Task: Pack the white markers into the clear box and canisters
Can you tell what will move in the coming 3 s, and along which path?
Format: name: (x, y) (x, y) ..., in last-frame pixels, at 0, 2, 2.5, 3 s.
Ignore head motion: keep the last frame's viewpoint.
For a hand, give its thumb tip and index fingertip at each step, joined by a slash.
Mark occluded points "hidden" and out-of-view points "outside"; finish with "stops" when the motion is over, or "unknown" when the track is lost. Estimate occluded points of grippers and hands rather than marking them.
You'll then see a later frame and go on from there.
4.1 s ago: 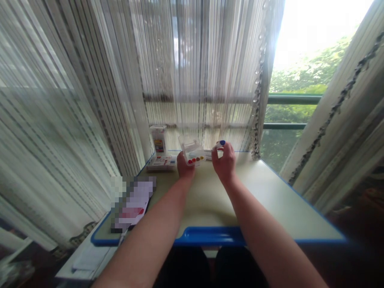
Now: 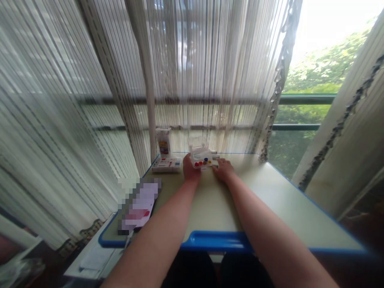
right hand: (214, 166)/(216, 162) (210, 157)/(209, 155) (205, 162)/(203, 158) (205, 161)/(207, 162)

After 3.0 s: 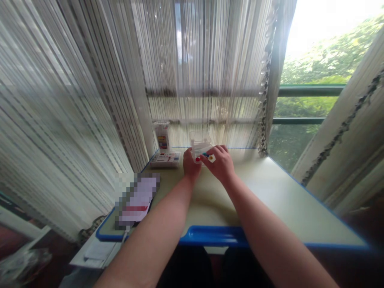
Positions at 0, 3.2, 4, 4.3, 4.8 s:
white marker with green end: hidden (215, 150) (216, 156) (209, 159) (208, 159)
right hand: (203, 156)/(206, 157) (218, 150)/(216, 154) (222, 158)/(224, 158) (210, 162)/(211, 160) (208, 162)/(208, 159)

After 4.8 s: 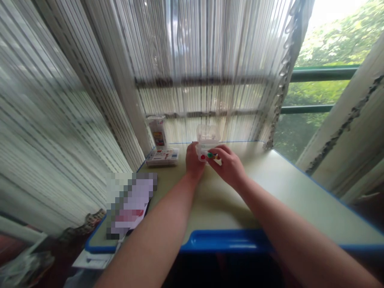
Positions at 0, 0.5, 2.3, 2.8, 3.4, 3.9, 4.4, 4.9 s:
clear plastic marker box: (208, 147) hidden (202, 148) (192, 145) (195, 146) (195, 144) (197, 146) (200, 145)
white marker with dark blue end: hidden hidden (208, 148) (198, 145) (201, 146) (201, 146) (204, 148) (205, 147)
white marker with light blue end: hidden hidden (204, 149) (194, 147) (197, 147) (197, 147) (200, 148) (201, 148)
white marker with green end: (208, 154) (205, 151) (199, 151) (190, 148) (193, 149) (192, 148) (195, 149) (196, 148)
white marker with dark green end: hidden hidden hidden (211, 146) (212, 146) (213, 133) (213, 145) (215, 148)
right hand: (208, 159)/(208, 155) (209, 158)/(205, 149) (225, 159)/(218, 155) (216, 157)/(212, 154) (210, 151)/(213, 146) (218, 146)/(217, 144) (214, 147)/(212, 144) (215, 150)/(210, 146)

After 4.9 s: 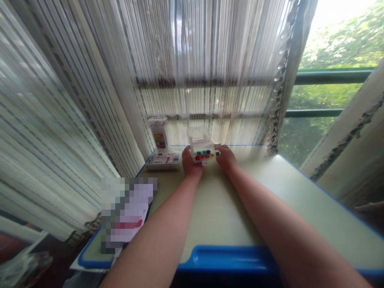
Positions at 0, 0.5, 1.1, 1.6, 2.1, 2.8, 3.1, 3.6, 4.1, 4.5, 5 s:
white marker with dark green end: (218, 153) (224, 147) (237, 137) (217, 140) (205, 144) (204, 156) stops
left hand: (200, 154)/(195, 150) (200, 155)/(198, 151) (198, 155)/(196, 150) (198, 153)/(195, 150) (199, 154)/(196, 150) (202, 156)/(200, 151) (202, 157)/(201, 152) (203, 158)/(202, 153) (203, 158)/(202, 153) (201, 158)/(201, 152) (205, 157)/(204, 153)
right hand: (218, 155)/(213, 150) (217, 146)/(215, 146) (225, 127)/(218, 132) (202, 140)/(203, 146) (198, 148)/(199, 150) (204, 159)/(202, 151) (204, 160)/(204, 155) (205, 159)/(208, 159) (207, 159)/(206, 155) (206, 158)/(203, 153) (205, 160)/(205, 157)

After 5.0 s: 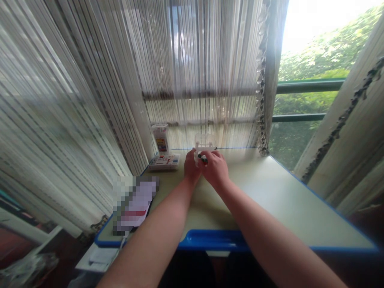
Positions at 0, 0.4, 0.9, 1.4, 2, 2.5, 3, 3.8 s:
white marker with dark green end: (200, 155) (200, 156) (199, 157) (198, 157) (197, 155) (196, 155) (192, 152) (193, 156)
right hand: (200, 159)/(200, 157) (200, 160)/(199, 157) (199, 160)/(196, 157) (199, 163)/(195, 157) (199, 162)/(193, 153) (204, 158)/(200, 152) (217, 160)/(213, 155) (205, 149)/(203, 147)

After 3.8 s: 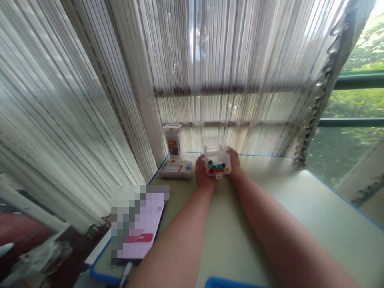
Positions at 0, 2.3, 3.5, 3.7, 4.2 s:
white marker with purple end: hidden hidden (249, 151) (265, 164) (264, 165)
right hand: (223, 154)/(220, 151) (227, 162)/(226, 159) (245, 151)/(242, 151) (260, 160)/(255, 161) (256, 165)/(255, 162)

